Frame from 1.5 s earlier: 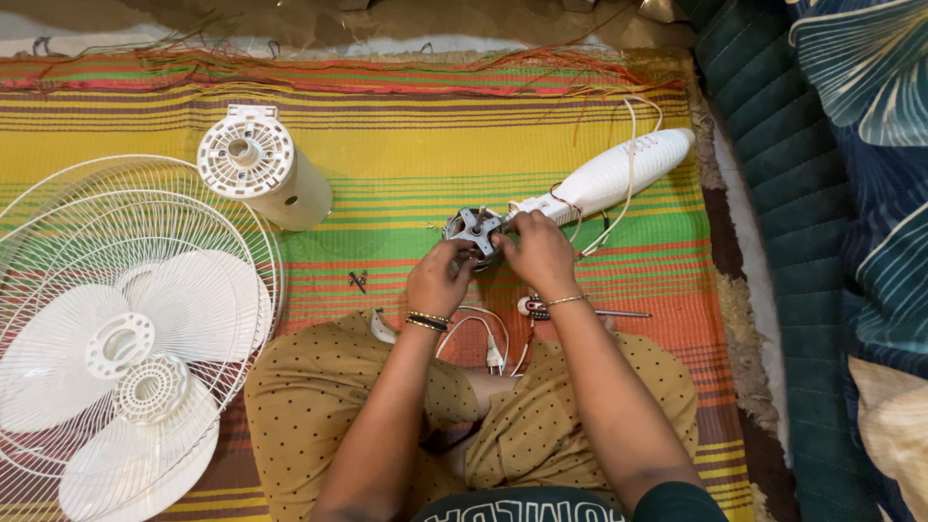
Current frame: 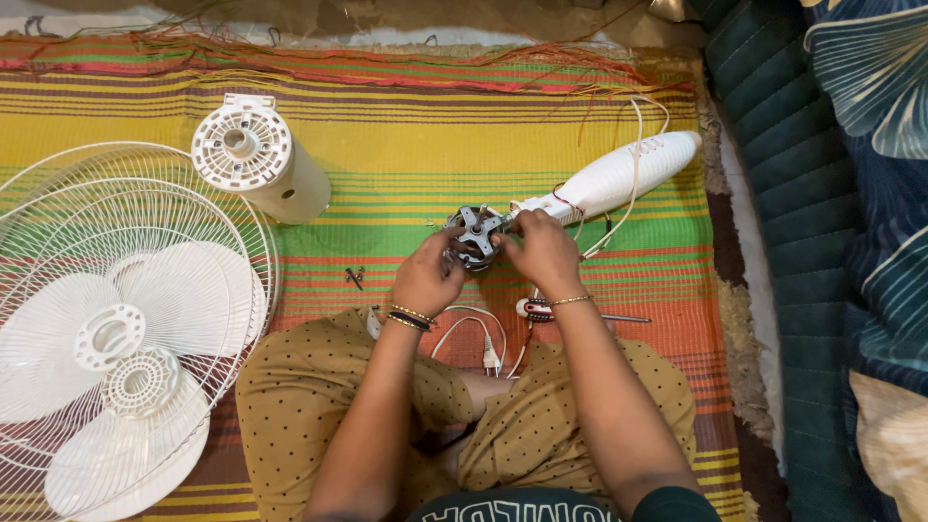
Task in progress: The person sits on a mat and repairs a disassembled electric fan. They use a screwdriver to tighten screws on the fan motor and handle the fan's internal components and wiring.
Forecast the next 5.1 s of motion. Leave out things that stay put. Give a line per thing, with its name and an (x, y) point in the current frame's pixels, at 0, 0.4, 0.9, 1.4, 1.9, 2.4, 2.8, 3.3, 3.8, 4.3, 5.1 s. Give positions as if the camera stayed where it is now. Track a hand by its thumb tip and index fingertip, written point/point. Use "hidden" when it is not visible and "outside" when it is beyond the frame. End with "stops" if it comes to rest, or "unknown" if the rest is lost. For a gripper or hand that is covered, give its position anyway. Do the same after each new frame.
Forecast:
left hand: (457, 262)/(460, 231) (470, 260)/(467, 246) (466, 261)/(470, 241) (470, 259)/(465, 238) (476, 257)/(466, 244) (465, 259)/(467, 243) (464, 259)/(468, 238) (463, 259)/(470, 235) (459, 268)/(467, 235) (477, 258)/(459, 234) (467, 271)/(468, 235)

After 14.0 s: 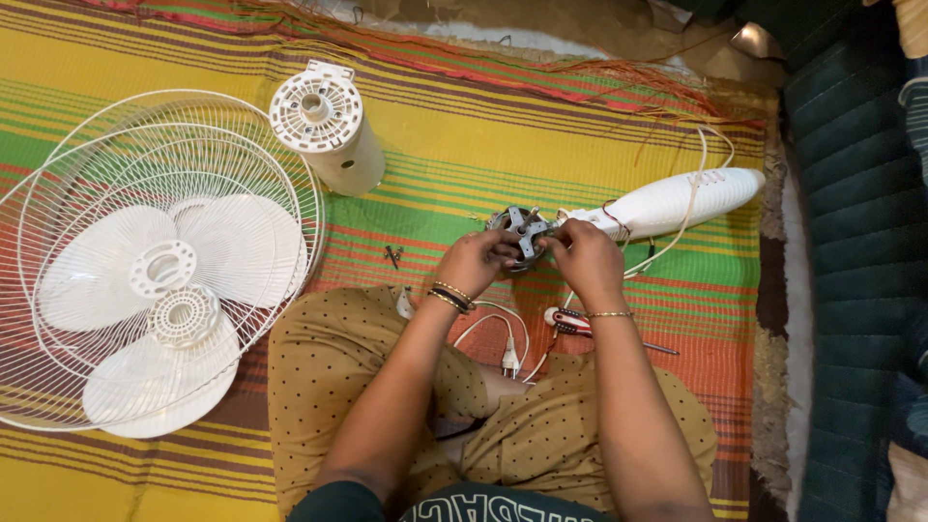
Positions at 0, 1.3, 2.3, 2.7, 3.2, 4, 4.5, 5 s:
left hand: (504, 258)/(518, 237) (516, 248)/(509, 243) (504, 253)/(503, 240) (505, 249)/(499, 243) (508, 250)/(508, 236) (509, 248)/(493, 240) (510, 251)/(492, 243) (513, 251)/(504, 240)
right hand: (542, 243)/(560, 241) (543, 233)/(559, 234) (544, 292)/(537, 284) (478, 300)/(473, 292) (542, 247)/(554, 224) (531, 255)/(541, 211) stops

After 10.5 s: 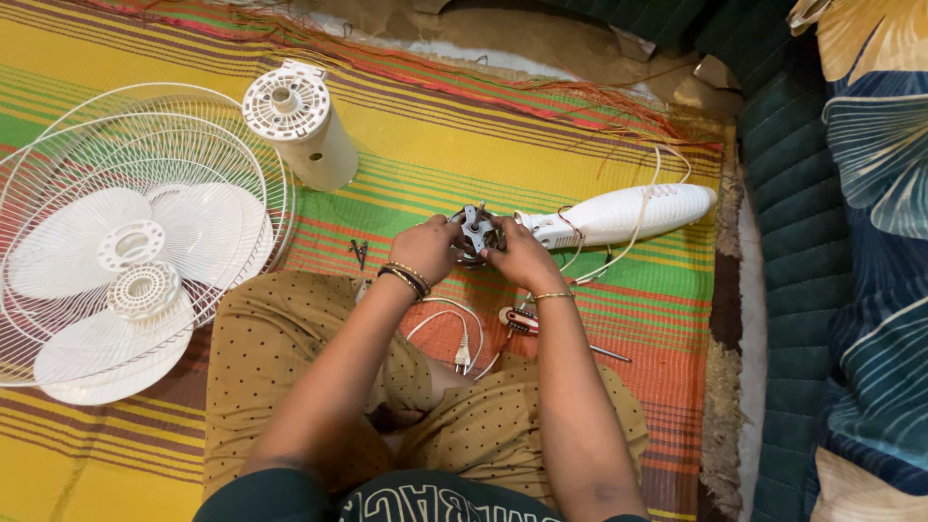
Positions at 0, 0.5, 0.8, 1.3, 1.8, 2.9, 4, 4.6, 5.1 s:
metal fan motor with attached white stand: (474, 233) (476, 236) (476, 234) (479, 235) (481, 237) (482, 239) (486, 245) (479, 253) (490, 210)
left hand: (456, 251)/(455, 242) (461, 248)/(459, 244) (468, 243)/(454, 240) (460, 246)/(455, 249) (468, 251)/(464, 246) (465, 261)/(465, 249) (454, 222)/(454, 233) (480, 239)/(464, 230) (489, 231)/(483, 191)
right hand: (484, 252)/(498, 221) (485, 255)/(499, 222) (485, 254)/(499, 221) (487, 256)/(500, 223) (486, 256)/(500, 222) (488, 257)/(502, 224) (541, 258)/(531, 273) (495, 242)/(488, 239) (500, 226)/(516, 197)

